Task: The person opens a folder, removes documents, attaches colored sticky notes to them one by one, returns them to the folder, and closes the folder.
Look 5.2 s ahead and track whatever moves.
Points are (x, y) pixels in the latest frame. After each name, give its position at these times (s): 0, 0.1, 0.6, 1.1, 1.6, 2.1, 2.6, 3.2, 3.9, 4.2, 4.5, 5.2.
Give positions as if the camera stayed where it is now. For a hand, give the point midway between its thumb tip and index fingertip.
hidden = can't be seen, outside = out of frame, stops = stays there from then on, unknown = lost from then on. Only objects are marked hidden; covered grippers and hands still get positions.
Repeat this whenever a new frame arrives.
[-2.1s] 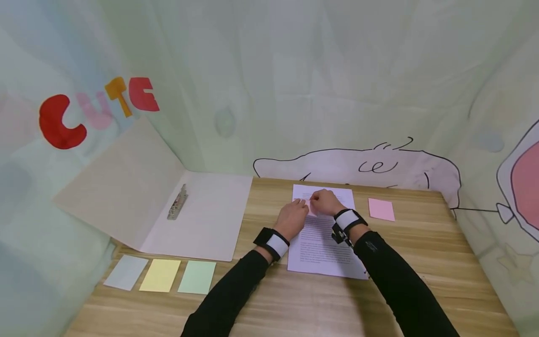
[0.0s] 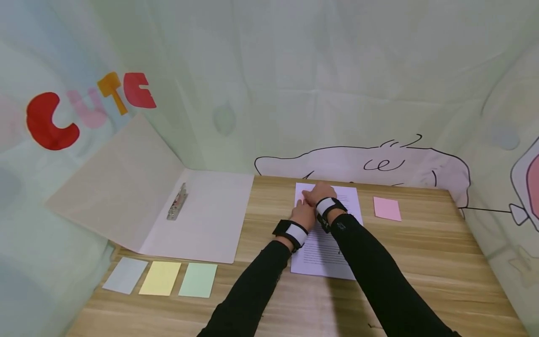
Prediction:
green sticky note pad: (198, 280) (198, 280) (198, 280) (198, 280) (198, 280) (198, 280) (198, 280) (206, 284) (275, 250) (303, 239) (319, 235) (330, 220)
left hand: (301, 208) (301, 208) (300, 212) (299, 217) (287, 222) (238, 250) (203, 272) (201, 275) (267, 234) (292, 222) (306, 219) (322, 231)
right hand: (298, 196) (300, 195) (312, 195) (315, 201) (306, 219) (312, 235) (313, 236) (313, 237) (307, 237) (306, 231) (309, 230) (318, 219)

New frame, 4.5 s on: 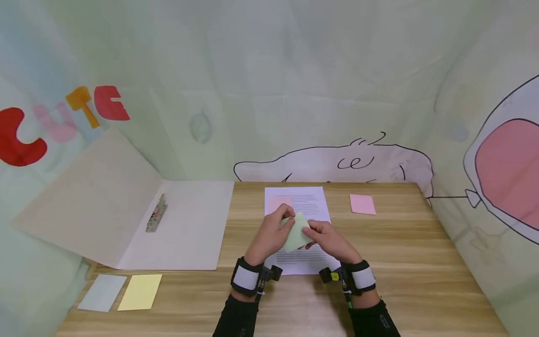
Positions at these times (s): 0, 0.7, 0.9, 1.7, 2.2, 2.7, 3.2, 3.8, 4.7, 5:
green sticky note pad: (296, 232) (307, 218) (307, 217) (307, 219) (305, 227) (304, 231) (306, 227) (324, 222) (393, 204) (398, 204)
green sticky note: hidden hidden hidden hidden (301, 215) (301, 217) (294, 217) (284, 215) (291, 221) (294, 223)
left hand: (284, 218) (300, 229) (299, 228) (293, 218) (287, 214) (288, 215) (288, 215) (278, 211) (281, 219) (281, 222)
right hand: (288, 229) (296, 218) (297, 216) (292, 219) (290, 221) (292, 222) (297, 223) (319, 217) (387, 203) (392, 206)

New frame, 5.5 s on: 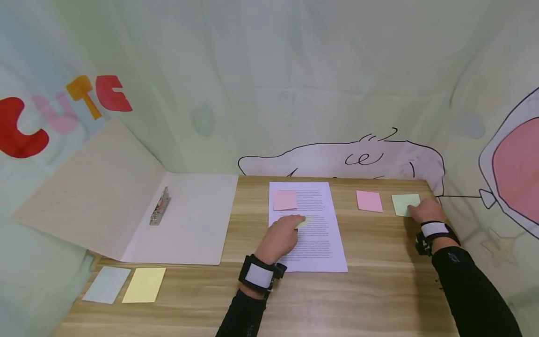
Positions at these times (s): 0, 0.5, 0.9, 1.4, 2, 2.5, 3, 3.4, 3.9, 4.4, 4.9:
green sticky note: (302, 224) (306, 226) (316, 228) (323, 235) (323, 245) (317, 243) stops
left hand: (290, 222) (292, 224) (298, 230) (304, 234) (303, 241) (298, 254) (303, 262) stops
right hand: (403, 210) (397, 207) (349, 206) (312, 229) (307, 238) (307, 235) (305, 234) (303, 235) (300, 235) (298, 232) (305, 230)

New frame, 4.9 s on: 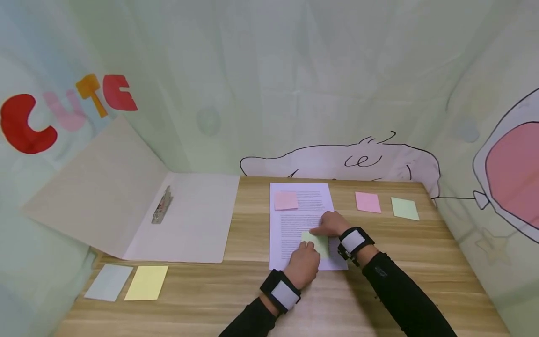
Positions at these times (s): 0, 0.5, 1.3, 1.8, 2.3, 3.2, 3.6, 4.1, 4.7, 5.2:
printed paper sheet: (304, 225) (304, 225) (304, 225) (305, 225) (308, 223) (287, 206) (259, 190) (246, 185) (243, 196) (244, 195)
printed paper sheet: hidden hidden hidden hidden (323, 264) (309, 240) (309, 249) (310, 254) (312, 264) (313, 267)
left hand: (304, 262) (302, 264) (301, 261) (296, 262) (294, 249) (265, 211) (226, 191) (201, 180) (195, 188) (193, 191)
right hand: (306, 230) (316, 231) (322, 246) (321, 246) (322, 239) (319, 251) (319, 258) (317, 256) (316, 264) (316, 264)

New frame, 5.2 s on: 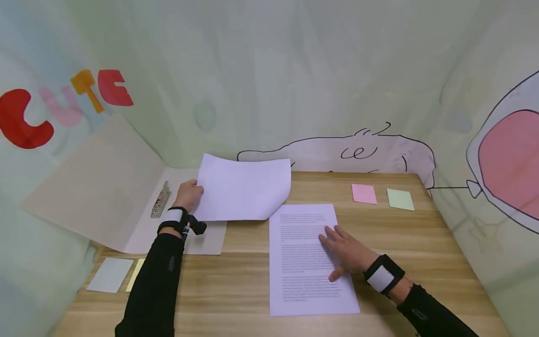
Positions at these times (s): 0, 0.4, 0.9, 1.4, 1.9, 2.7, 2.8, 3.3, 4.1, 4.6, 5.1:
yellow sticky note pad: (135, 274) (135, 274) (135, 274) (135, 274) (135, 274) (135, 274) (135, 274) (164, 271) (200, 264) (291, 234) (315, 216)
left hand: (191, 185) (193, 187) (191, 188) (187, 185) (175, 231) (147, 267) (147, 266) (146, 267) (180, 243) (266, 220) (291, 207)
right hand: (313, 255) (312, 255) (312, 255) (312, 254) (312, 255) (317, 237) (318, 237) (319, 238) (318, 239) (305, 226) (298, 212)

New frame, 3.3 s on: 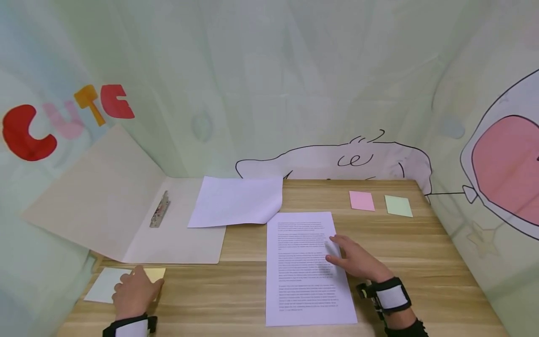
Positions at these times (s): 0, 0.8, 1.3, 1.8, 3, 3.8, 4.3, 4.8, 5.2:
yellow sticky note pad: (154, 276) (186, 267) (278, 238) (305, 222) (309, 213) (308, 214) (305, 216) (304, 224) (304, 225)
left hand: (144, 276) (178, 251) (262, 227) (287, 213) (300, 229) (295, 224) (294, 219) (290, 215) (289, 217)
right hand: (316, 245) (316, 245) (302, 233) (294, 219) (302, 212) (298, 211) (293, 215) (294, 218) (295, 220)

